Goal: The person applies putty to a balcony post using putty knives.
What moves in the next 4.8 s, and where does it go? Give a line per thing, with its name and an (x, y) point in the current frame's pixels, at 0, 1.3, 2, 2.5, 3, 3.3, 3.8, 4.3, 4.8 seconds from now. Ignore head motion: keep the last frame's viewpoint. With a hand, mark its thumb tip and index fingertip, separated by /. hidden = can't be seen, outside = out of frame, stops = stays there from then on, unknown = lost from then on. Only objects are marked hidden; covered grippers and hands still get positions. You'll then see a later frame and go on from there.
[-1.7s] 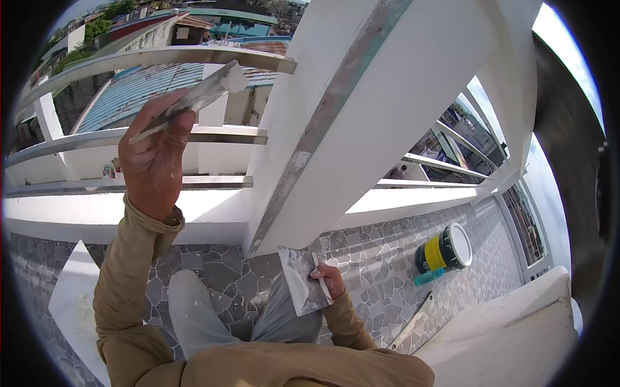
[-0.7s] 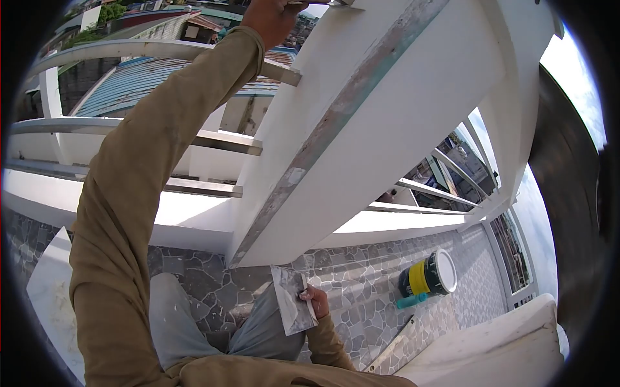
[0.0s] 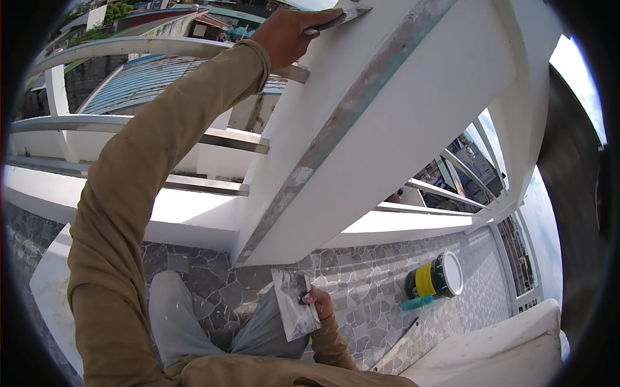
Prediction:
steel putty knife with thin putty smears: (341, 18) (340, 11) (350, 19) (277, 31) (301, 42) (305, 53) (311, 56) (299, 37) (300, 48)
left hand: (316, 31)/(340, 15) (315, 25)/(340, 14) (329, 52)/(339, 33) (278, 15)/(271, 19) (281, 31)/(285, 26) (293, 40)/(298, 34) (305, 35)/(308, 27) (285, 18)/(281, 12) (301, 29)/(302, 29)

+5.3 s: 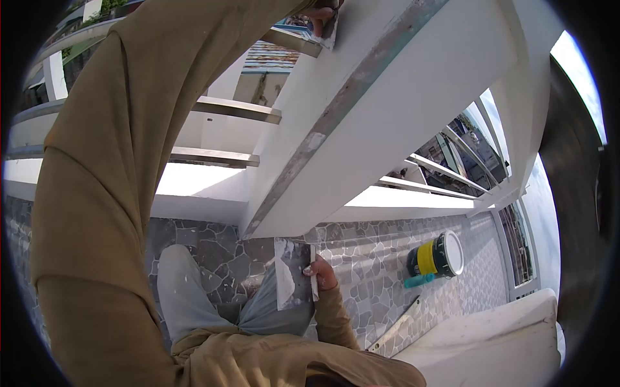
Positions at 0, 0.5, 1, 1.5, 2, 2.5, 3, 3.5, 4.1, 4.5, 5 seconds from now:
steel putty knife with thin putty smears: (327, 27) (310, 21) (329, 31) (313, 18) (331, 31) (312, 19) (333, 21) (293, 4) outside outside (315, 8)
left hand: (313, 15)/(313, 15) outside (314, 15)/(317, 10) (307, 4)/(304, 1) (324, 23)/(330, 16) (311, 3)/(314, 5) (309, 13)/(316, 9) outside (331, 1)/(316, 0) outside/(327, 0) outside

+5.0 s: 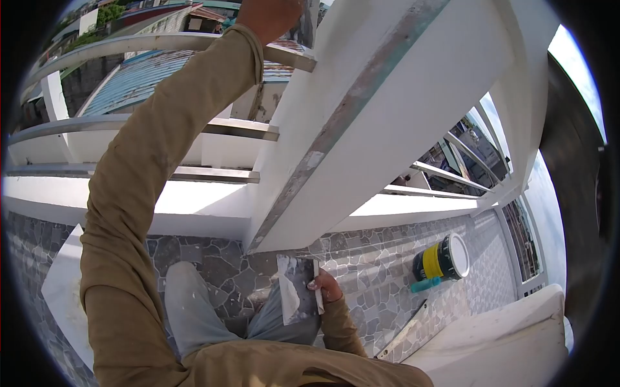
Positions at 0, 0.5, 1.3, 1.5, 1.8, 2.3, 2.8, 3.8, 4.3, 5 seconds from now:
steel putty knife with thin putty smears: (308, 21) (304, 33) (321, 46) (322, 42) (293, 24) (311, 29) (344, 20) (189, 229) (226, 270) (294, 37)
steel putty knife with a thick lump of putty: (299, 288) (299, 289) (297, 290) (299, 290) (303, 291) (301, 291) (298, 290) (263, 256) (274, 262) (292, 291)
left hand: outside (286, 22)/(286, 15) (316, 28)/(315, 22) (309, 28)/(314, 21) (273, 22)/(284, 10) (304, 39)/(312, 30) (347, 49)/(333, 38) (196, 252)/(199, 257) (226, 279)/(232, 270) (289, 13)/(287, 13)
right hand: (313, 285)/(299, 267) (313, 286)/(298, 268) (313, 286)/(296, 266) (315, 286)/(299, 266) (318, 287)/(302, 269) (316, 288)/(300, 268) (314, 287)/(298, 265) (281, 255)/(269, 248) (289, 259)/(273, 251) (307, 287)/(298, 278)

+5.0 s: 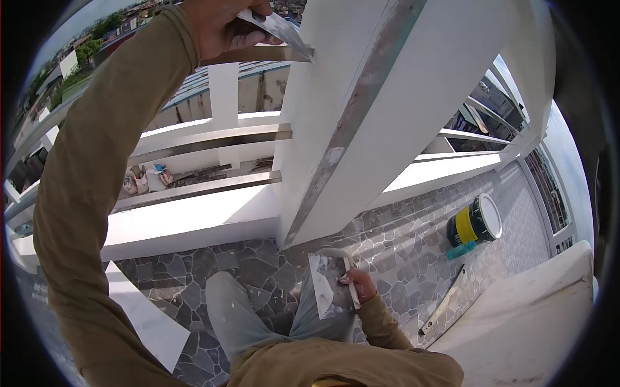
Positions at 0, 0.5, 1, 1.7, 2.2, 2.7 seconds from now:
steel putty knife with thin putty smears: (279, 31) (297, 32) (288, 25) hidden hidden hidden
steel putty knife with a thick lump of putty: (332, 285) (333, 285) (333, 285) (340, 276) (373, 242) (368, 245)
left hand: (266, 6)/(263, 7) (290, 10)/(288, 11) outside (197, 102)/(200, 102) (141, 192)/(140, 186) (136, 186)/(139, 177)
right hand: (347, 279)/(336, 271) (346, 276)/(332, 269) (346, 277)/(331, 271) (354, 267)/(337, 256) (379, 236)/(364, 241) (374, 235)/(361, 242)

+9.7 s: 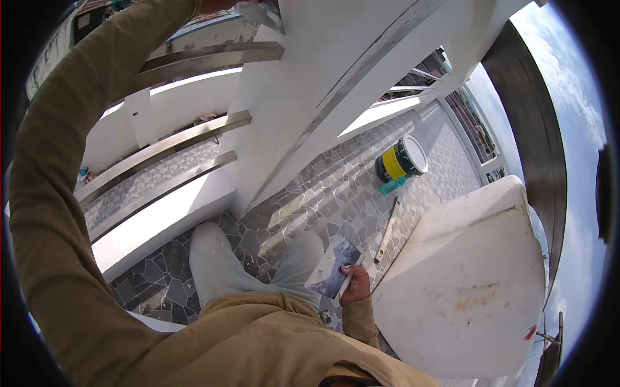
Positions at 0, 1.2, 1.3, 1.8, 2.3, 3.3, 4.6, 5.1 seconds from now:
steel putty knife with thin putty smears: (263, 14) (194, 9) (196, 13) (387, 289) (348, 280) (287, 261) (265, 37) (269, 38)
steel putty knife with a thick lump of putty: (334, 267) (331, 270) (331, 269) (294, 279) (309, 252) (323, 263) (335, 258) (345, 261)
left hand: outside outside outside (267, 251)/(273, 242) (361, 279)/(362, 269) (289, 281)/(296, 277) (254, 11)/(251, 15) (266, 15)/(260, 19)
right hand: (346, 268)/(347, 264) (343, 269)/(345, 268) (342, 268)/(343, 267) (403, 267)/(405, 260) (329, 260)/(319, 249) (337, 251)/(328, 250) (350, 256)/(340, 248) (359, 256)/(353, 252)

